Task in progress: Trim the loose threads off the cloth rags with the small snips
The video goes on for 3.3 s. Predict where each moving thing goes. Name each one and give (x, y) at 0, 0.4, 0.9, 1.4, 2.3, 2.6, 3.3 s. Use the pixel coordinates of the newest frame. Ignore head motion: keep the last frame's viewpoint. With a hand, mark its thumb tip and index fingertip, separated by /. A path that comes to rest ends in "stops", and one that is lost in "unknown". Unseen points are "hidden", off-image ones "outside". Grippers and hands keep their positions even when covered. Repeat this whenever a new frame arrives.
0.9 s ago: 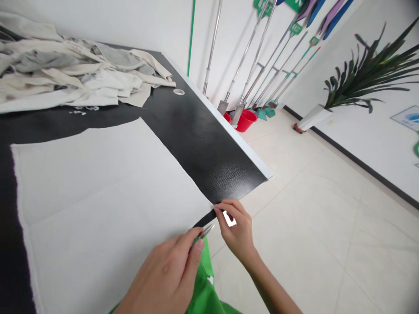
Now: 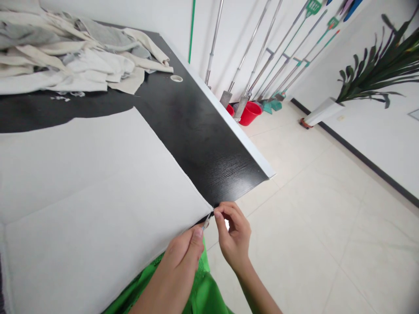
left hand: (206, 223)/(203, 256) (211, 225)/(207, 249) (215, 222)/(210, 243) (216, 223)/(213, 240) (214, 224)/(206, 246) (215, 224)/(210, 243) (213, 225)/(207, 245)
right hand: (217, 213)/(214, 213) (219, 218)/(217, 214) (218, 220)/(216, 218) (219, 221)/(216, 218) (219, 220)/(217, 220) stops

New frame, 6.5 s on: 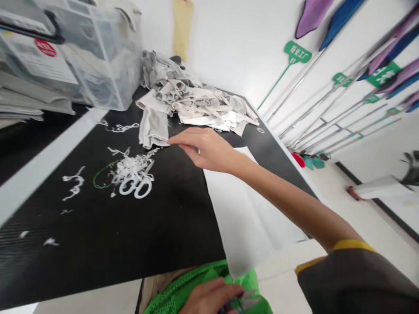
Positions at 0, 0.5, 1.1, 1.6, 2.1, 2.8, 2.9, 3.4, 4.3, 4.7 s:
small blue thread snips: hidden hidden (208, 173) (200, 170) (201, 172) (204, 160) (204, 147) (205, 141) (210, 142) (208, 143)
right hand: (185, 147)/(168, 148) (291, 201)/(282, 199) (254, 170)/(247, 168) (212, 149)/(210, 143) (202, 147)/(200, 146) (207, 143)/(204, 145) stops

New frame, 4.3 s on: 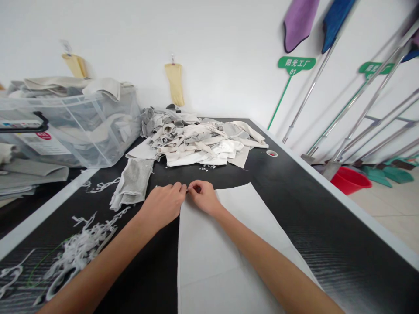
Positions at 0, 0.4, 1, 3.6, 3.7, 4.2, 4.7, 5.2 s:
small blue thread snips: (186, 190) (185, 192) (186, 193) hidden hidden hidden (223, 198) (243, 178)
right hand: (191, 189)/(187, 192) (191, 189)/(187, 192) (191, 189)/(187, 192) (89, 220)/(85, 223) (114, 221)/(107, 223) (262, 203)/(257, 197) (253, 184)/(250, 184) (256, 182)/(253, 184)

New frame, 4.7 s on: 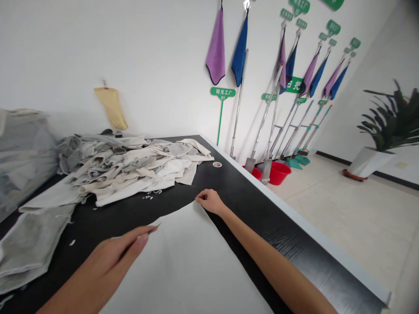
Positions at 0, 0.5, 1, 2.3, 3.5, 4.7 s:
small blue thread snips: (154, 229) (186, 196) (185, 196) (189, 199) (195, 196) (195, 197)
left hand: (154, 231)/(161, 222) (191, 194)/(188, 196) (189, 195)/(188, 196) (192, 201)/(192, 198) (194, 199)/(196, 195) (195, 200)/(196, 195)

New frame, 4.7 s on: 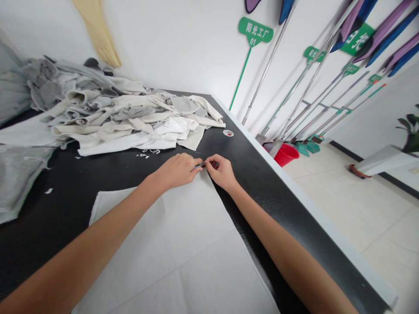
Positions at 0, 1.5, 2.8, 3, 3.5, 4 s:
small blue thread snips: (200, 165) (201, 163) (200, 165) (197, 166) (188, 160) (194, 169)
left hand: (200, 168)/(201, 163) (199, 166)/(199, 162) (198, 168)/(199, 164) (197, 167)/(199, 165) (192, 163)/(194, 159) (195, 171)/(198, 167)

